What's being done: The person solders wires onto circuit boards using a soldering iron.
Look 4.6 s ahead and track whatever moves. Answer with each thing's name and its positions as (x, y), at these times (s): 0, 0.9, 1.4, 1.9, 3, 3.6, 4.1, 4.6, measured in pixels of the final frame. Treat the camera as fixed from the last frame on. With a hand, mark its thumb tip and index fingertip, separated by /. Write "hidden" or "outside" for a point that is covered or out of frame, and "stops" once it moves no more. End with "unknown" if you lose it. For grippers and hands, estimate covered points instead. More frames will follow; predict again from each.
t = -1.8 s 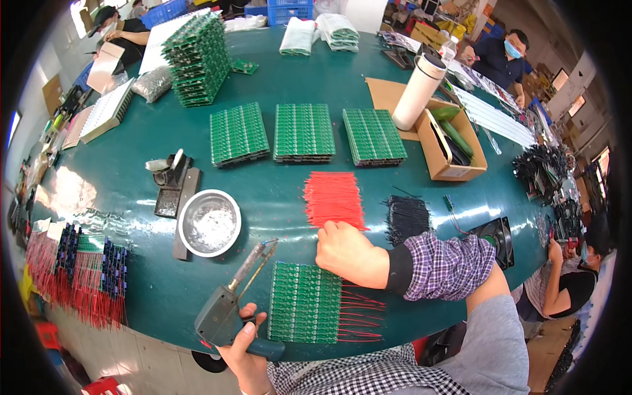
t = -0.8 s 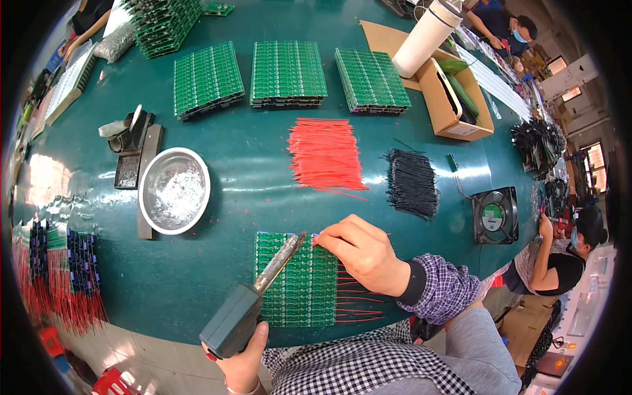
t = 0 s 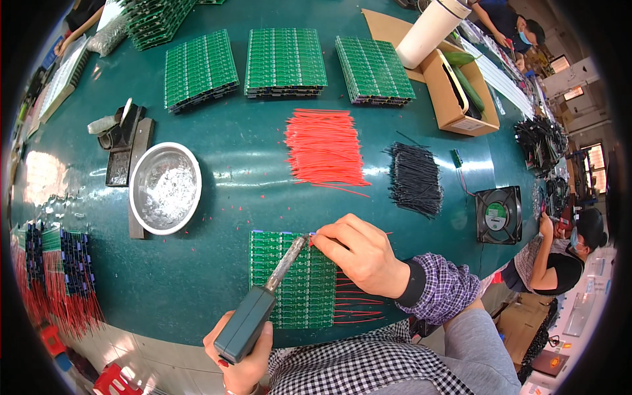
gun-style soldering iron: (252, 312) (246, 320) (244, 322) (251, 321) (244, 327) (251, 325) (245, 331) (248, 332)
small bunch of red wires: (313, 238) (311, 239) (312, 246) (311, 245) (311, 253) (311, 252) (310, 252) (311, 259)
left hand: (269, 326)/(251, 314) (261, 331)/(229, 317) (260, 333)/(232, 319) (265, 332)/(245, 324) (265, 340)/(240, 325) (269, 338)/(250, 327) (266, 343)/(243, 328) (264, 343)/(250, 334)
right hand: (329, 252)/(320, 238) (326, 249)/(321, 238) (327, 259)/(320, 245) (326, 257)/(321, 245) (327, 265)/(320, 252) (325, 262)/(320, 251) (326, 263)/(318, 250) (328, 270)/(318, 258)

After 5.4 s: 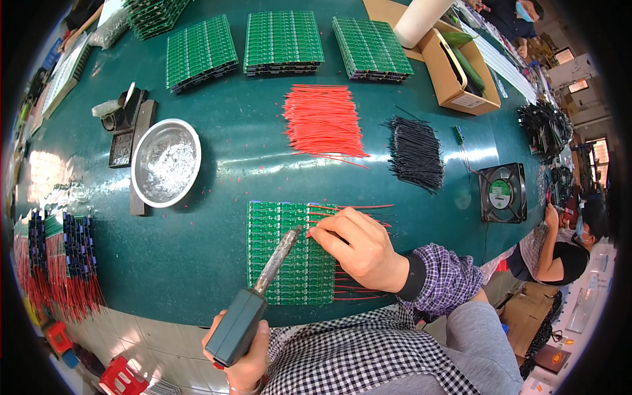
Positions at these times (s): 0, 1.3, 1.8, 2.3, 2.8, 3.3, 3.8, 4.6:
gun-style soldering iron: (242, 314) (249, 315) (241, 321) (243, 319) (248, 316) (121, 305) (233, 325) (246, 326)
small bunch of red wires: (310, 233) (310, 240) (310, 241) (310, 241) (310, 240) (313, 240) (310, 248) (308, 247)
left hand: (262, 326)/(242, 313) (265, 327)/(252, 317) (262, 332)/(248, 323) (262, 330)/(245, 320) (266, 328)/(250, 318) (149, 294)/(129, 284) (253, 335)/(230, 318) (263, 335)/(250, 326)
right hand: (326, 244)/(318, 231) (328, 251)/(319, 239) (325, 252)/(319, 240) (324, 251)/(319, 238) (324, 251)/(319, 240) (324, 249)/(321, 239) (324, 257)/(318, 245) (324, 258)/(316, 245)

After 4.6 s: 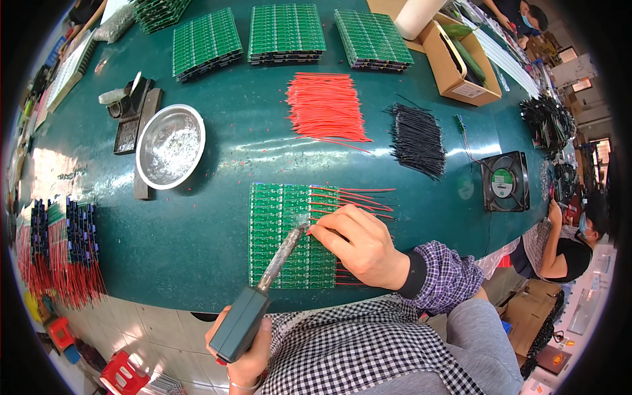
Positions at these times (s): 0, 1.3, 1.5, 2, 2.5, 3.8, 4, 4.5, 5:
gun-style soldering iron: (246, 312) (251, 312) (244, 319) (241, 320) (250, 317) (246, 324) (246, 325) (252, 322) (247, 327)
small bunch of red wires: (310, 230) (314, 237) (314, 238) (314, 243) (314, 247) (315, 254) stops
left hand: (263, 322)/(250, 312) (265, 325)/(255, 315) (263, 328)/(250, 318) (261, 329)/(246, 318) (265, 329)/(252, 319) (264, 335)/(248, 321) (265, 335)/(249, 322) (266, 334)/(255, 324) (264, 337)/(251, 326)
right hand: (326, 242)/(318, 228) (330, 250)/(320, 234) (329, 248)/(321, 234) (329, 251)/(321, 237) (331, 256)/(319, 242) (328, 257)/(320, 245) (330, 260)/(321, 249) (333, 263)/(320, 250) (327, 261)/(321, 250)

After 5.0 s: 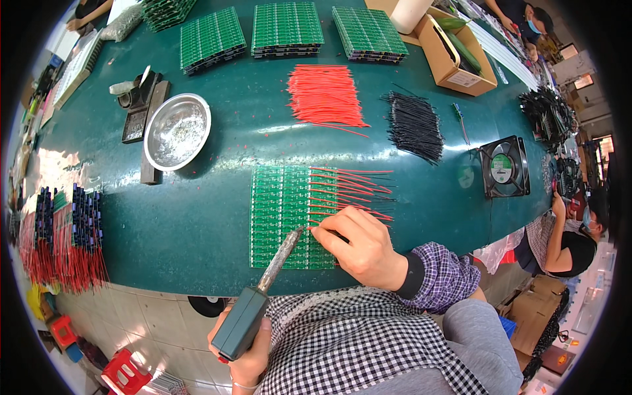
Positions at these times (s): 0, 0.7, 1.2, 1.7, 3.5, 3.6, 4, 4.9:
gun-style soldering iron: (247, 312) (250, 313) (253, 313) (175, 329) (204, 287) (204, 290) (214, 306) (256, 320)
small bunch of red wires: (312, 228) (315, 236) (314, 237) (331, 202) stops
a few red wires: (348, 131) (348, 131) (348, 131) (348, 131) (299, 115) (300, 117) (309, 220) (312, 246)
left hand: (263, 323)/(250, 311) (267, 324)/(243, 308) (266, 324)/(254, 315) (194, 317)/(170, 308) (225, 297)/(205, 286) (224, 299)/(203, 288) (243, 321)/(219, 299) (269, 331)/(257, 320)
right hand: (327, 243)/(320, 231) (327, 245)/(321, 235) (327, 243)/(322, 235) (329, 249)/(324, 237) (316, 151)/(318, 147) (316, 149)/(317, 145) (329, 225)/(319, 216) (329, 257)/(321, 244)

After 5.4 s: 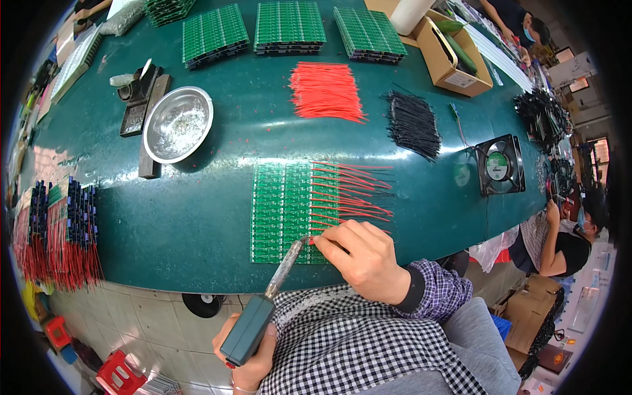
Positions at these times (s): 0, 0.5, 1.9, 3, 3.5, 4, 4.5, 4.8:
gun-style soldering iron: (254, 319) (249, 322) (250, 326) (252, 329) (249, 331) (256, 331) (249, 337) (229, 324)
a few red wires: (312, 240) (313, 242) (311, 246) (312, 251) (313, 255) stops
left hand: (269, 329)/(257, 320) (266, 332)/(253, 322) (266, 335)/(255, 328) (267, 337)/(256, 330) (267, 340)/(255, 332) (270, 340)/(258, 333) (268, 342)/(255, 336) (250, 332)/(230, 323)
right hand: (330, 253)/(322, 238) (330, 254)/(323, 239) (329, 257)/(321, 245) (329, 265)/(322, 251) (331, 266)/(323, 252) (331, 270)/(321, 259) stops

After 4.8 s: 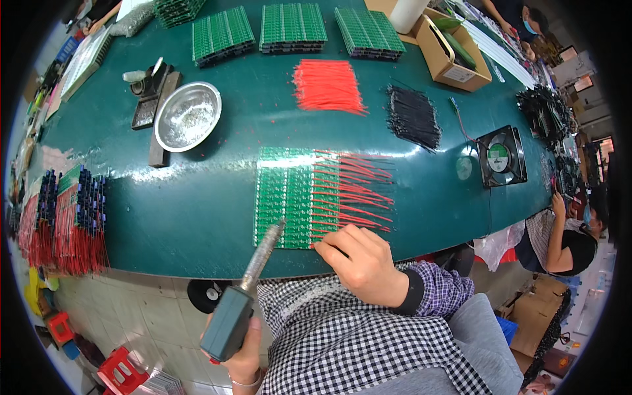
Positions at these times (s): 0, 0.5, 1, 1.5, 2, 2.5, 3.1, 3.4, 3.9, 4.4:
gun-style soldering iron: (231, 311) (149, 208) (184, 251) (193, 243) (192, 242) (195, 257) (242, 248) (253, 239) (256, 242) (247, 252)
a few red wires: (316, 244) (336, 238) stops
small bunch of black wires: hidden hidden hidden (396, 108) (394, 94) (348, 122) (319, 163) stops
left hand: (251, 320)/(232, 311) (174, 213)/(161, 207) (217, 257)/(199, 243) (228, 254)/(211, 237) (227, 252)/(211, 237) (221, 264)/(195, 246) (262, 266)/(242, 246) (269, 252)/(256, 243) (270, 256)/(257, 247) (269, 268)/(243, 247)
right hand: (331, 256)/(319, 244) (340, 175)/(333, 165) (379, 107)/(375, 101) (402, 119)/(399, 115) (399, 114)/(397, 103) (361, 143)/(361, 136) (334, 178)/(328, 161) stops

